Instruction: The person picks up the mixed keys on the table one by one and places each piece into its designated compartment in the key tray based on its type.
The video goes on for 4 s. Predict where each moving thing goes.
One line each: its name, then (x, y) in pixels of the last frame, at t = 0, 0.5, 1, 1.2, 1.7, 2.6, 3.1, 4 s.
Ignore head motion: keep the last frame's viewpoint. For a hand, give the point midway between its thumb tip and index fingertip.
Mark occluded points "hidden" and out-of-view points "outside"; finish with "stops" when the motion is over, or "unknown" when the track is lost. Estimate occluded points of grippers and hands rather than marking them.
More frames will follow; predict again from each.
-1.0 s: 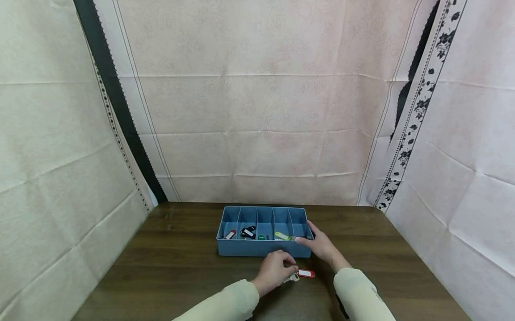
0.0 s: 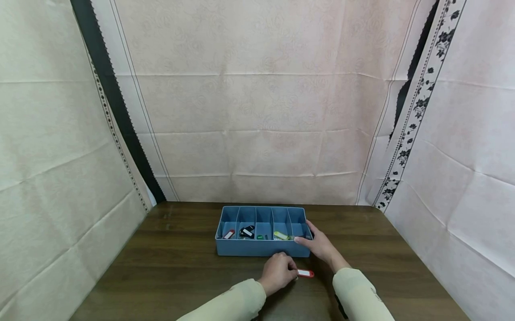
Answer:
silver key with red tag: (300, 274) (298, 272) (293, 266) (286, 266) (280, 253) (261, 230) (242, 217) (227, 215)
left hand: (296, 274) (292, 271) (290, 261) (287, 257) (280, 248) (259, 222) (240, 210) (225, 207)

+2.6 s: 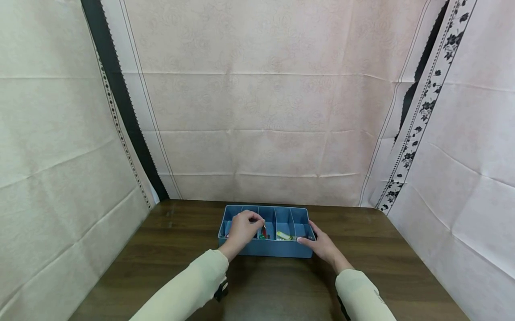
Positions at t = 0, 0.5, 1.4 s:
silver key with red tag: (265, 230) (246, 217) (231, 214)
left hand: (262, 222) (244, 209) (228, 206)

